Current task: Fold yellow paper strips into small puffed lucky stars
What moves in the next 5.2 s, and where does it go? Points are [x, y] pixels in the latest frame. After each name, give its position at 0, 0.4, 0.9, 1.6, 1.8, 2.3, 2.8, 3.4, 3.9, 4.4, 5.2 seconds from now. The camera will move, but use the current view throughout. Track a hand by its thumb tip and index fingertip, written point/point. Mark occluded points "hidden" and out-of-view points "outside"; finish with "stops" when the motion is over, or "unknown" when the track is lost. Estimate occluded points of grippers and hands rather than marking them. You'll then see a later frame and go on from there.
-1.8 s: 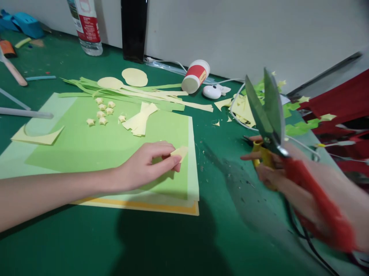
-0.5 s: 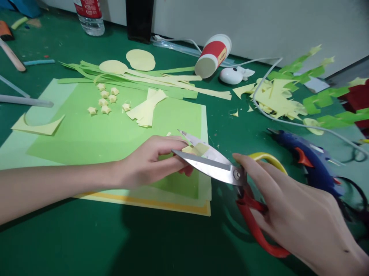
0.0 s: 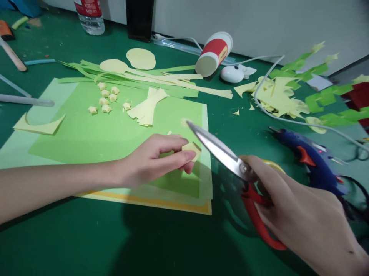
scissors with red and yellow handles: [246, 172] [250, 155] [249, 151] stops
folded yellow paper star: [192, 151] [192, 151] [196, 173] [203, 164] [204, 161] [205, 159] [207, 158] [209, 155] [206, 158] [205, 159] [206, 157]
left hand: [195, 156]/[189, 179] [194, 156]/[182, 176] [200, 177]/[180, 192] [205, 167]/[191, 182] [206, 165]/[195, 170] [198, 156]/[198, 164] [202, 156]/[198, 164] [203, 155]/[202, 163] [201, 159]/[195, 164] [203, 156]/[191, 167] [201, 160]/[191, 166]
right hand: [253, 184]/[241, 163] [242, 162]/[255, 148] [202, 178]/[192, 170] [203, 168]/[203, 160] [204, 166]/[203, 158] [202, 165]/[205, 155] [203, 163]/[204, 155] [206, 162]/[207, 153] [204, 164]/[204, 155] [201, 164]/[201, 154] [200, 165]/[204, 156]

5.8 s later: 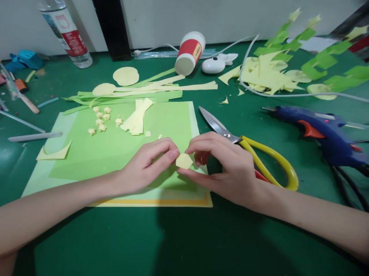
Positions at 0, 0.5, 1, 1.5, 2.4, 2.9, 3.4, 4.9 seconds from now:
folded yellow paper star: [184, 161] [185, 161] [182, 159] [183, 158] [188, 160] [191, 166] [192, 168] [188, 169]
left hand: [182, 154]/[176, 168] [185, 160]/[179, 171] [182, 156]/[174, 173] [177, 152]/[177, 172] [183, 161]/[181, 173] [187, 168]/[179, 170] [186, 170]/[180, 167] [182, 163]/[176, 167]
right hand: [180, 169]/[188, 160] [179, 171]/[190, 162] [180, 169]/[182, 160] [184, 165]/[182, 161] [190, 166]/[186, 160] [192, 172]/[188, 165] [192, 173]/[187, 168] [191, 172]/[187, 171]

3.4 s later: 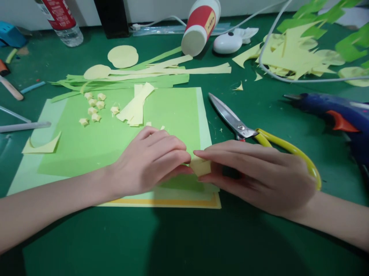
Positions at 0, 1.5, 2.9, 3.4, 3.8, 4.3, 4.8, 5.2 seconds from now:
folded yellow paper star: [201, 166] [195, 167] [191, 168] [191, 171] [192, 163] [196, 154] [194, 159] [193, 162]
left hand: [193, 169]/[185, 165] [188, 161]/[181, 164] [184, 159]/[176, 169] [186, 165]/[175, 174] [183, 161]/[170, 172] [188, 167]/[177, 164] [185, 160]/[180, 156] [183, 157]/[179, 160]
right hand: [202, 174]/[195, 167] [198, 170]/[195, 170] [204, 175]/[179, 170] [206, 175]/[183, 179] [200, 167]/[194, 165] [202, 159]/[197, 157] [204, 163]/[194, 163] [199, 165]/[188, 161]

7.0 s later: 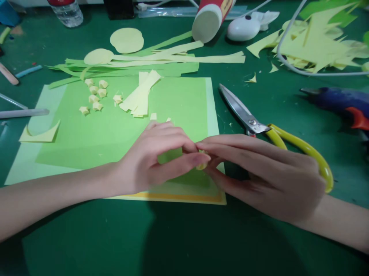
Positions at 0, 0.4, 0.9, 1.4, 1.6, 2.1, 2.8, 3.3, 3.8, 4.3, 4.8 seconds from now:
folded yellow paper star: [202, 160] [202, 159] [201, 166] [204, 155] [202, 157] [203, 165] [203, 158] [203, 160] [212, 162] [214, 169] [223, 151]
left hand: [209, 165]/[199, 167] [200, 161]/[192, 169] [201, 163]/[191, 174] [201, 159]/[198, 159] [200, 162]/[196, 163] [202, 164]/[198, 173] [198, 154]/[192, 166] [203, 156]/[197, 167] [194, 160]/[210, 164] [196, 157]/[211, 172] [205, 165]/[215, 155]
right hand: [211, 162]/[198, 162] [212, 160]/[207, 167] [212, 168]/[210, 179] [215, 163]/[217, 172] [213, 162]/[215, 170] [208, 161]/[206, 168] [207, 167]/[194, 158] [207, 166]/[193, 160] [215, 168]/[200, 157] [214, 177]/[201, 170] [224, 160]/[214, 157]

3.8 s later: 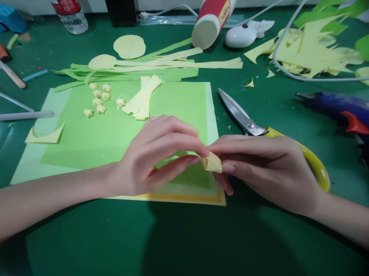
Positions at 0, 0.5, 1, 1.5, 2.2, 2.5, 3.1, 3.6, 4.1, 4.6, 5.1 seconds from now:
folded yellow paper star: [212, 163] [213, 168] [222, 152] [215, 161] [215, 172] [213, 178] [208, 165] [205, 169] [205, 150] [207, 156] [206, 157]
left hand: [195, 160]/[209, 164] [196, 158]/[210, 172] [204, 165]/[214, 156] [205, 167]/[207, 160] [202, 174]/[204, 177] [206, 183]/[216, 173] [202, 170]/[206, 172] [206, 172]/[209, 174] [201, 159]/[203, 149] [202, 161]/[207, 160] [201, 164]/[212, 163]
right hand: [214, 168]/[200, 158] [213, 177]/[201, 170] [223, 161]/[213, 157] [217, 170]/[215, 167] [215, 176]/[209, 172] [218, 171]/[202, 174] [210, 168]/[208, 177] [210, 167]/[211, 179] [207, 160]/[209, 160] [215, 159]/[214, 169] [213, 154]/[212, 165]

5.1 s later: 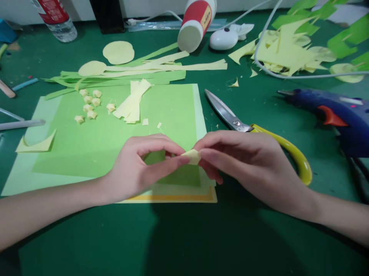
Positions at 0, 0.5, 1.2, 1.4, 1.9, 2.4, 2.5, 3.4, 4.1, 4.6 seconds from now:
folded yellow paper star: [192, 157] [195, 160] [195, 161] [193, 163] [189, 169] [190, 165] [189, 161] [190, 161] [200, 158] [197, 161]
left hand: [187, 164]/[197, 163] [181, 160]/[197, 156] [187, 159]/[193, 164] [184, 161]/[188, 164] [195, 166]/[193, 171] [192, 171]/[191, 171] [191, 169]/[189, 170] [192, 163]/[188, 168] [189, 168]/[194, 167] [188, 165]/[182, 159]
right hand: [197, 154]/[197, 165] [197, 169]/[185, 163] [197, 167]/[187, 165] [195, 168]/[183, 168] [188, 174]/[190, 168] [196, 164]/[199, 167] [197, 161]/[200, 166] [192, 172]/[180, 155] [196, 172]/[196, 158] [195, 171]/[190, 161]

